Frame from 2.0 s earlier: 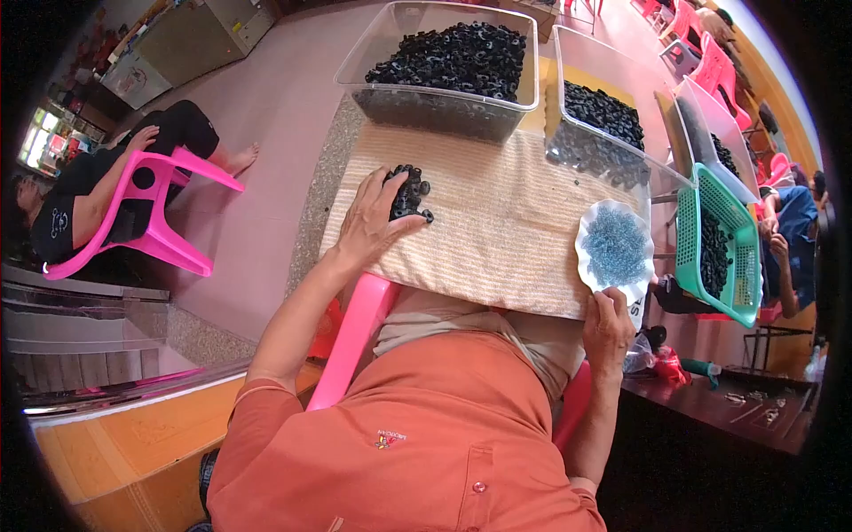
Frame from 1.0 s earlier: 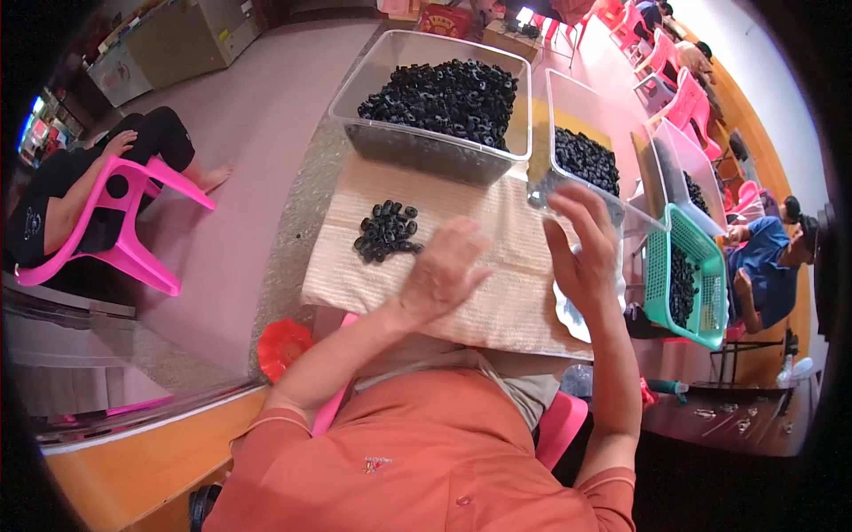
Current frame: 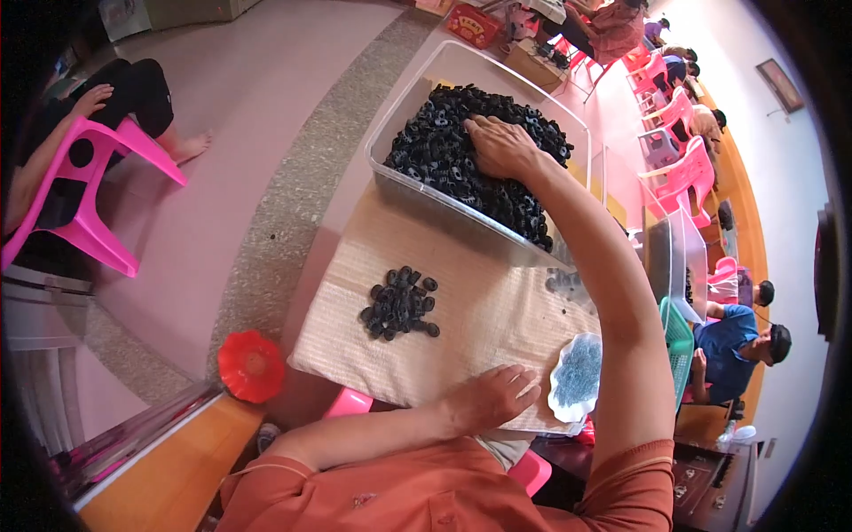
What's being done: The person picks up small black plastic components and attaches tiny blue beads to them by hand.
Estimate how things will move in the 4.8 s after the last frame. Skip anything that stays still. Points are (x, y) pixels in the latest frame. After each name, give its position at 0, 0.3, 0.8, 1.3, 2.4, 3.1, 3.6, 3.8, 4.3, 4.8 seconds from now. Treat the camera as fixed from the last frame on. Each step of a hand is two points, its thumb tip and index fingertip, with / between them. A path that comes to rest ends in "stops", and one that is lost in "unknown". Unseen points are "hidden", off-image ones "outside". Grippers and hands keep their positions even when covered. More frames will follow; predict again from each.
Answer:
handful of black plastic components: hidden hidden hidden hidden hidden hidden hidden hidden (464, 135) (504, 152)
left hand: (520, 403)/(533, 384) (516, 407)/(532, 387) (514, 411)/(530, 393) (513, 414)/(529, 397) (509, 418)/(518, 405) (508, 418)/(518, 405) (509, 417)/(518, 405) (509, 416)/(515, 405) (515, 410)/(514, 405) (507, 403)/(512, 395)
right hand: (480, 145)/(469, 122) (466, 151)/(467, 127) (467, 152)/(466, 134) (468, 150)/(471, 135) (453, 152)/(435, 125) (456, 153)/(432, 126) (456, 150)/(449, 140) (456, 148)/(451, 137) (447, 140)/(466, 134) (480, 153)/(496, 142)

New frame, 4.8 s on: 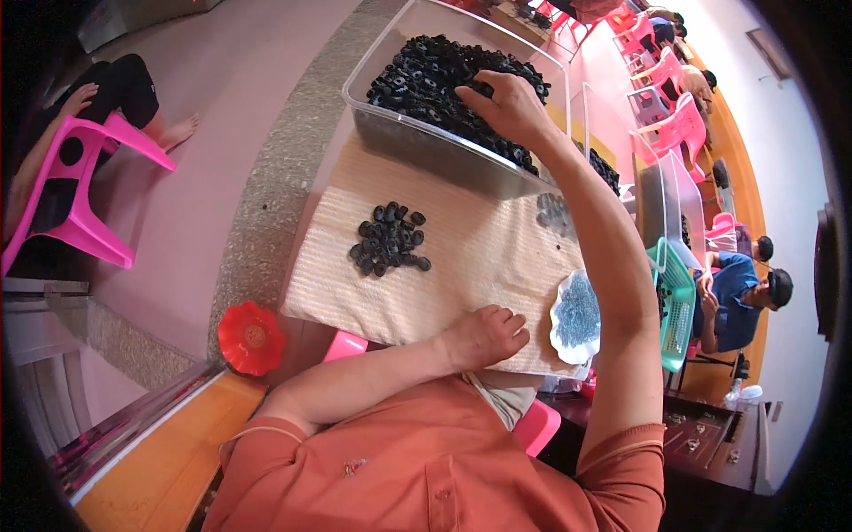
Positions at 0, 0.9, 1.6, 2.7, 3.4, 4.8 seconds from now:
handful of black plastic components: (482, 90) (481, 265) (488, 268) (501, 281) stops
left hand: (508, 345)/(513, 337) (503, 340)/(502, 336) (500, 342)/(502, 336) (501, 348)/(505, 340) (509, 354)/(503, 351) (508, 350)/(506, 347)
right hand: (457, 91)/(473, 83) (471, 265)/(485, 260) (477, 276)/(488, 255) (459, 109)/(454, 101) (428, 97)/(418, 68) (446, 79)/(465, 91)

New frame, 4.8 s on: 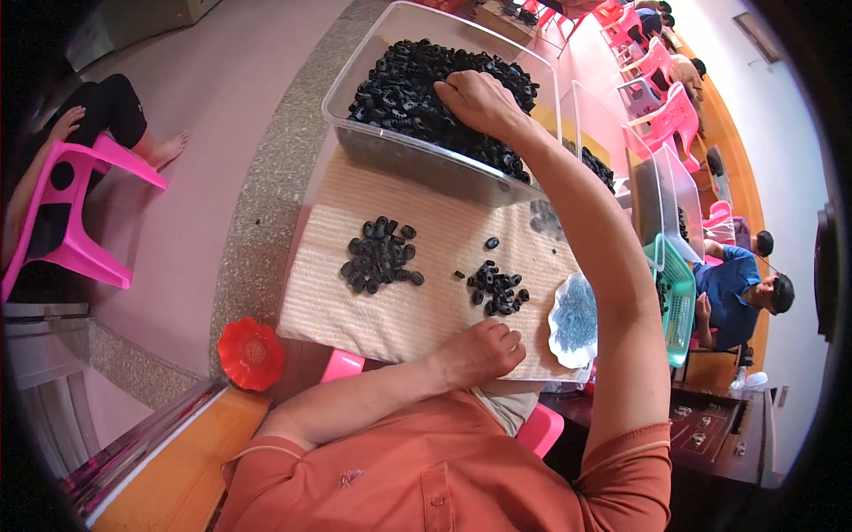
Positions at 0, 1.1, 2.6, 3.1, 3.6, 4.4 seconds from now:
left hand: (508, 358)/(506, 355) (496, 338)/(497, 331) (495, 337)/(494, 333) (495, 339)/(496, 332) (496, 339)/(499, 330) (504, 342)/(508, 332)
right hand: (432, 85)/(453, 96) (481, 268)/(497, 271) (491, 291)/(492, 272) (463, 275)/(458, 260) (495, 253)/(491, 245) (504, 248)/(503, 237)

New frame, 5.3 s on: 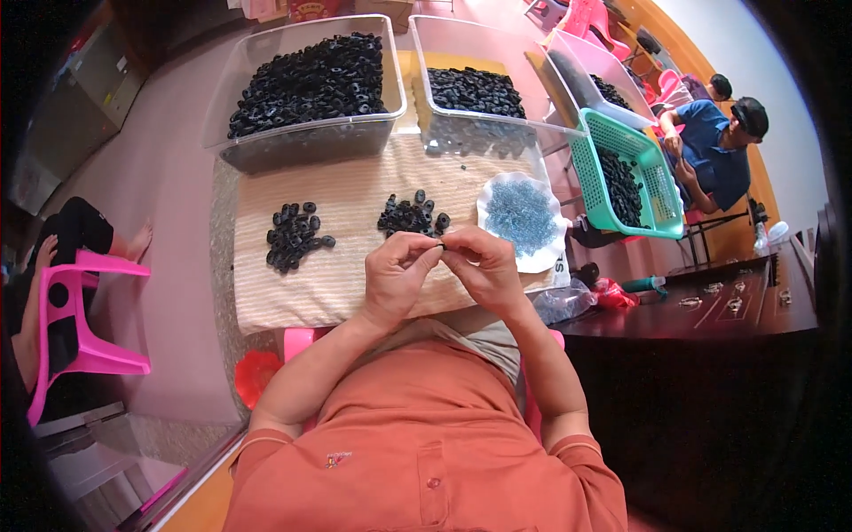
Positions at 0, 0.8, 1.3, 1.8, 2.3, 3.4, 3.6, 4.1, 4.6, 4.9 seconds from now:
small black plastic component: (442, 245) (457, 271) (458, 274) (458, 274) (462, 277) (526, 237) stops
left hand: (435, 253)/(434, 244) (451, 279)/(462, 263) (453, 281)/(457, 270) (453, 282)/(455, 271) (458, 282)/(457, 276) (527, 241)/(521, 243) (528, 238)/(523, 242) (523, 239)/(517, 242) stops
right hand: (443, 257)/(441, 241) (534, 265)/(535, 251) (532, 252)/(531, 245) (536, 251)/(536, 244) (535, 247)/(539, 242) (529, 244)/(531, 242) (535, 234)/(529, 233) (528, 238)/(523, 235) stops

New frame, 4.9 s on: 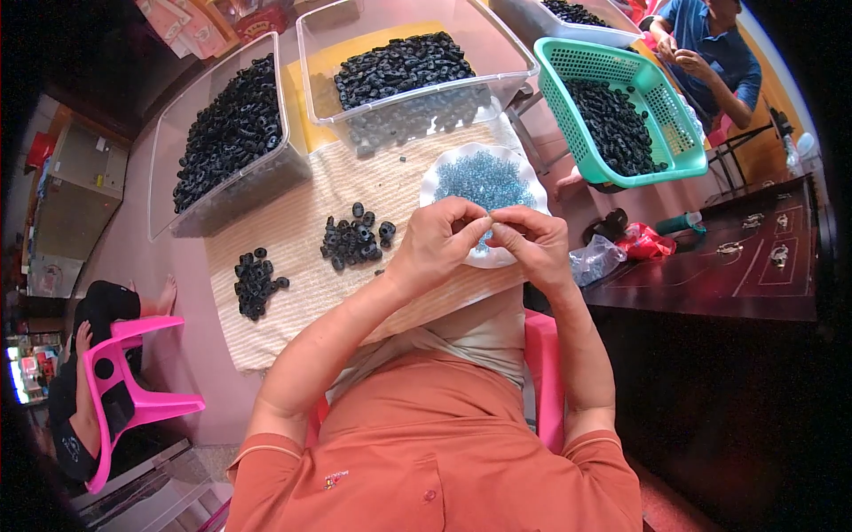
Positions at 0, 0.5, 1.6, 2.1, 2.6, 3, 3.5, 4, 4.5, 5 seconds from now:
small black plastic component: (489, 215) (494, 220) (487, 213) (489, 229) (483, 250) (475, 258) (456, 276) (430, 301) (395, 313) (391, 313)
small black plastic component: (378, 273) (378, 273) (378, 273) (378, 273) (378, 273) (378, 273) (378, 273) (378, 273) (378, 273) (396, 272)
tiny blue bead: (491, 223) hidden (497, 224) (494, 230) (485, 250) (479, 257) hidden hidden hidden hidden
left hand: (487, 224)/(484, 223) (492, 228)/(490, 219) (486, 220)/(483, 216) (487, 235)/(486, 220) (477, 258)/(476, 253) (468, 265)/(473, 259) (457, 288)/(459, 267) (433, 308)/(430, 291) (395, 321)/(390, 307) (392, 322)/(388, 311)
right hand: (494, 226)/(488, 218) (502, 220)/(500, 212) (501, 225)/(505, 214) (497, 230)/(499, 223) (488, 255)/(481, 243) (485, 258)/(480, 254) (465, 279)/(462, 277) (440, 306)/(434, 295) (403, 285)/(397, 271) (400, 276)/(406, 267)

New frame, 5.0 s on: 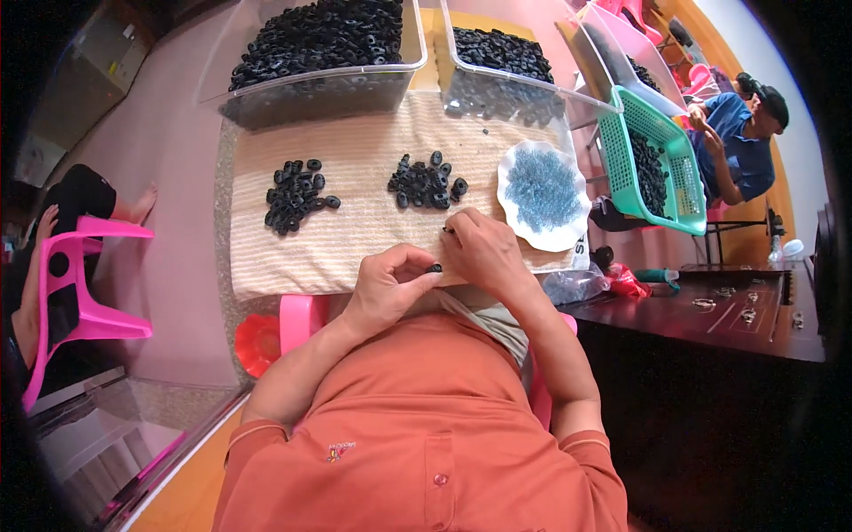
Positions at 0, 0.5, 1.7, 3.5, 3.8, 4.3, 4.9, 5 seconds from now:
small black plastic component: (435, 267) (437, 266) (452, 247) hidden hidden (448, 237) (438, 218) (435, 211)
small black plastic component: (447, 230) (455, 246) (459, 246) hidden hidden (453, 238) (442, 219) (439, 211)
left hand: (434, 276)/(432, 264) (434, 276)/(431, 263) (450, 255)/(451, 244) (456, 251)/(449, 237) (450, 258)/(442, 246) (447, 245)/(442, 237) (435, 230)/(431, 213) (435, 221)/(431, 204)
right hand: (447, 235)/(454, 229) (455, 253)/(450, 239) (462, 253)/(464, 240) (455, 260)/(458, 242) (451, 264)/(449, 252) (457, 270)/(475, 239) outside outside/(492, 525)

